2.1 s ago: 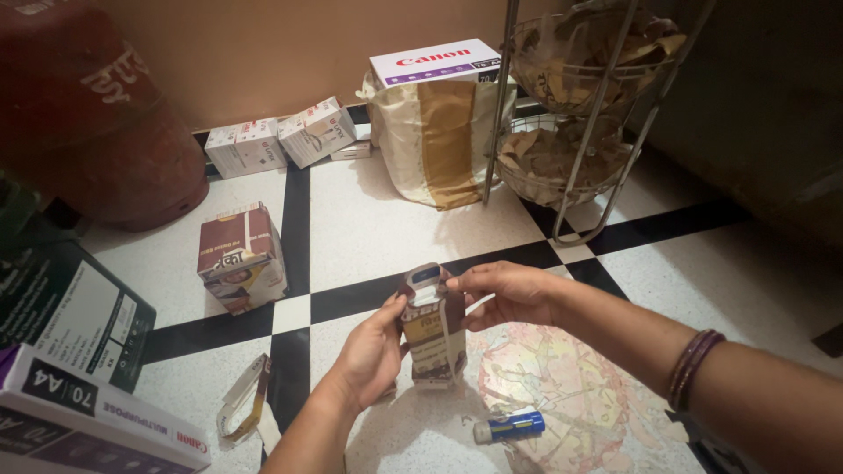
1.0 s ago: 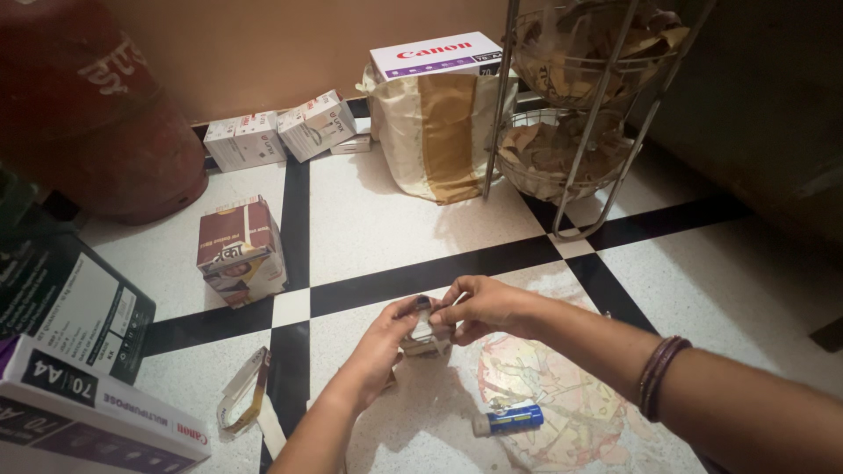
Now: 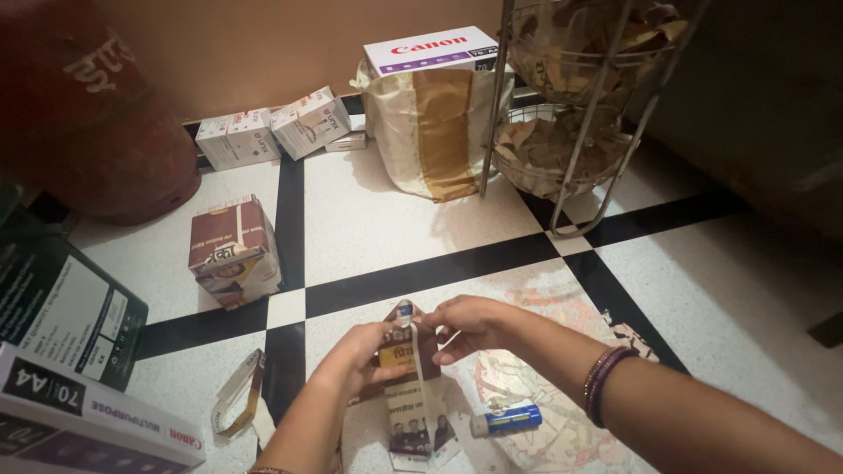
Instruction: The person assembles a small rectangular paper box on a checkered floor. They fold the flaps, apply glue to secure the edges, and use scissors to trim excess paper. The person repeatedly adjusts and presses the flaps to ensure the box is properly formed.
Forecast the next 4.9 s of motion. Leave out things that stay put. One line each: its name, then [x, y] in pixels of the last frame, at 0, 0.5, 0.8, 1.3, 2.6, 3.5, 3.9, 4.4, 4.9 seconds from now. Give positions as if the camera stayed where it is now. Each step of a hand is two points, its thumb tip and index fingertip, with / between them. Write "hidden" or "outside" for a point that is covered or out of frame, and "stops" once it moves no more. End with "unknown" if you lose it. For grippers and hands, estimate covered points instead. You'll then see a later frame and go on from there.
small newspaper-wrapped rectangular box: [412, 384] [419, 358] [425, 365] [427, 374] [420, 362] stops
left hand: [402, 323]/[416, 331] [403, 312]/[413, 318] [402, 332]/[421, 333] [414, 353]/[428, 349] [410, 357]/[405, 339] [409, 347]/[406, 344] [410, 339]/[406, 339] [410, 337]/[406, 338] [413, 334]/[389, 331]
right hand: [417, 318]/[426, 336] [421, 310]/[432, 318] [435, 324]/[441, 328] [445, 353]/[445, 344] [446, 338]/[430, 332] [434, 336]/[436, 334] [431, 332]/[435, 328] [430, 331]/[435, 325] [428, 331]/[450, 318]

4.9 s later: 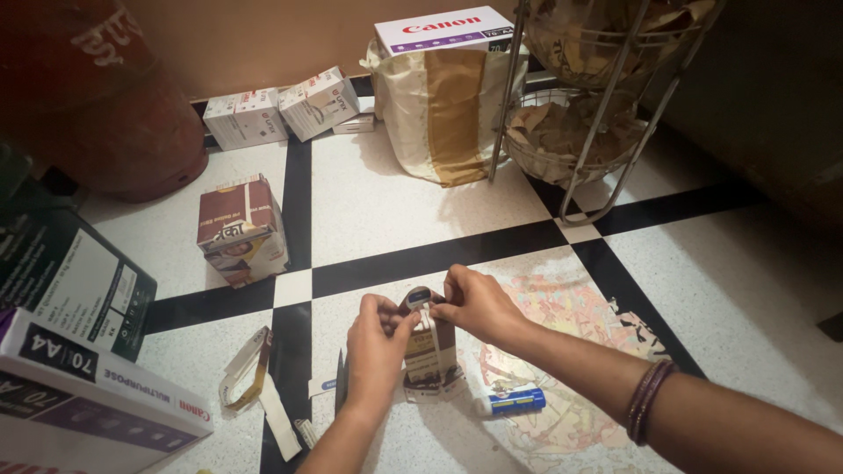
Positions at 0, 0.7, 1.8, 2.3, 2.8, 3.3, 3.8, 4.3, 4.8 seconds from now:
left hand: [418, 314]/[394, 311] [419, 314]/[387, 286] [428, 312]/[414, 310] [432, 316]/[423, 311] stops
right hand: [434, 312]/[456, 300] [434, 313]/[450, 287] [430, 305]/[434, 304] [436, 304]/[431, 305] [430, 298]/[430, 295] [392, 321]/[398, 301] [399, 319]/[402, 306] [400, 320]/[413, 301] [418, 276]/[421, 267]

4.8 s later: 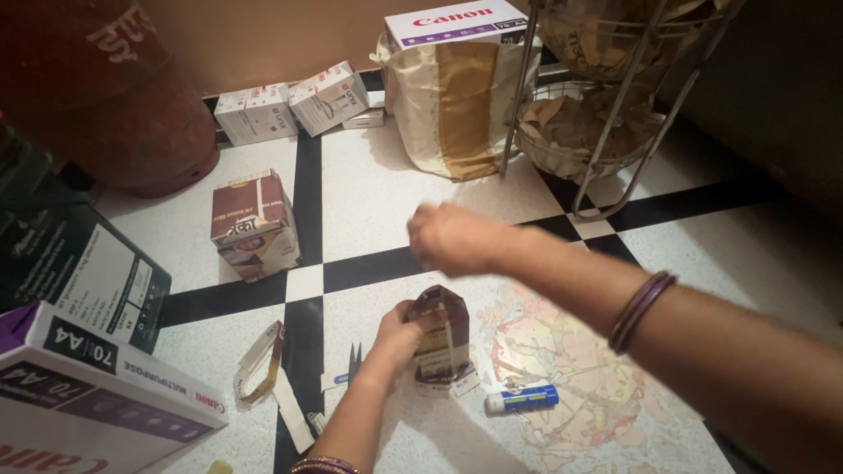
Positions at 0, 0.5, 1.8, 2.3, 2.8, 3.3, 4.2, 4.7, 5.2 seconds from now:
blue glue stick: [522, 400] [522, 400] [520, 403] [500, 379] [489, 283] [461, 277] [456, 281] [444, 285] [436, 286]
left hand: [444, 313]/[434, 308] [445, 314]/[435, 307] [443, 311]/[439, 306] [444, 313]/[436, 309] [442, 313]/[437, 311] [442, 312]/[438, 311] [421, 314]/[434, 311] [421, 312]/[435, 308] [428, 317]/[423, 301]
right hand: [429, 271]/[432, 261] [449, 294]/[446, 286] [518, 411]/[505, 386] [508, 397]/[508, 371] [488, 297]/[482, 278] [451, 283]/[459, 275] [442, 286]/[456, 286] [430, 293]/[446, 290] [424, 295]/[437, 293]

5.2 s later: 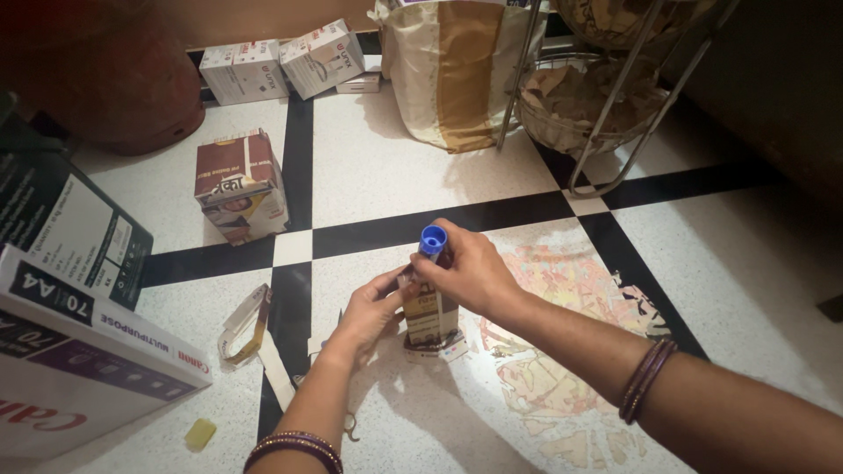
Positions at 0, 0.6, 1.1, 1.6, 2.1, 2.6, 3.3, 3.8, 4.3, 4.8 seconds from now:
blue glue stick: [429, 249] [419, 256] [449, 240] [489, 231] [498, 318] [488, 327] [510, 342] stops
left hand: [419, 284]/[415, 268] [423, 301]/[420, 278] [425, 298]/[419, 281] [425, 296]/[417, 280] [425, 295]/[417, 279] [427, 296]/[419, 278] [429, 298]/[419, 282] [417, 278]/[423, 281] stops
right hand: [416, 260]/[430, 259] [407, 275]/[420, 268] [431, 252]/[440, 247] [470, 241]/[480, 235] [484, 336]/[505, 324] [485, 346]/[501, 326] [439, 278]/[448, 272] [443, 273]/[449, 269] [439, 275]/[435, 258] [440, 277]/[437, 265]

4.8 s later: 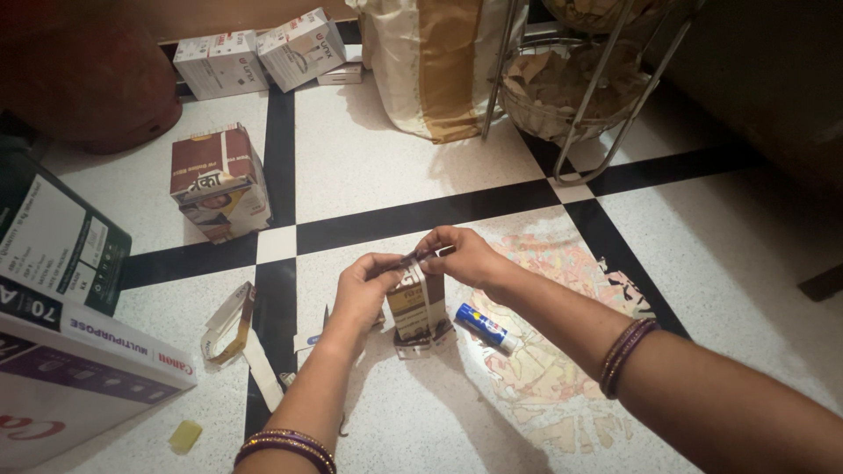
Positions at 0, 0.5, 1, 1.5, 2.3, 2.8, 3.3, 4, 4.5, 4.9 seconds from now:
left hand: [400, 272]/[405, 262] [397, 273]/[402, 267] [407, 292]/[405, 262] [406, 284]/[413, 259] [386, 293]/[408, 261] [387, 292]/[409, 259] [387, 291]/[407, 259] [390, 296]/[409, 264] stops
right hand: [424, 267]/[421, 255] [424, 269]/[423, 259] [426, 265]/[423, 257] [424, 263]/[422, 257] [432, 284]/[421, 264] [458, 293]/[418, 256] [453, 289]/[425, 246] [422, 258]/[427, 263] [428, 253]/[426, 260] [417, 260]/[421, 261]

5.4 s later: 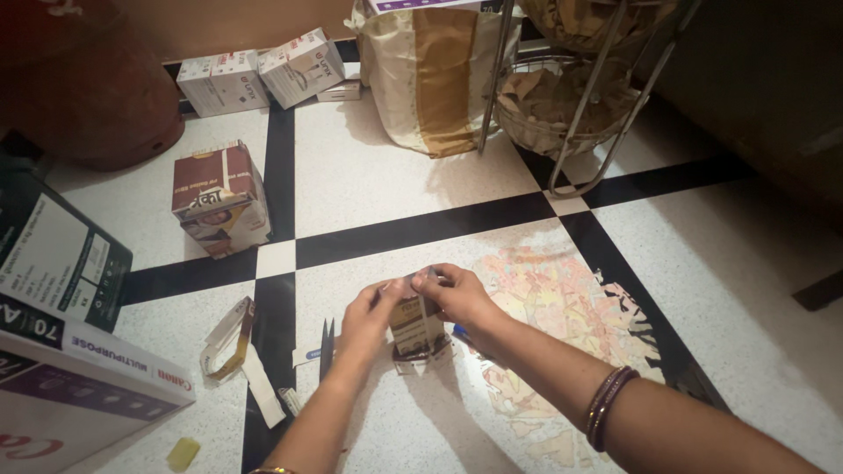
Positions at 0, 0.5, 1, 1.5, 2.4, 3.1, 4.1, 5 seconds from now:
small newspaper-wrapped rectangular box: [416, 323] [417, 322] [421, 323] [418, 320] [423, 322] [425, 323] [420, 304] [456, 293]
left hand: [394, 285]/[395, 286] [388, 285]/[399, 285] [406, 277]/[405, 290] [378, 276]/[398, 290] [409, 284]/[400, 293] [408, 283]/[400, 292] [403, 264]/[410, 273] [397, 266]/[382, 248]
right hand: [415, 279]/[420, 278] [415, 283]/[420, 279] [417, 280]/[421, 278] [417, 282]/[422, 278] [433, 268]/[423, 283] [423, 274]/[424, 283] [426, 292]/[425, 254] [399, 255]/[404, 233]

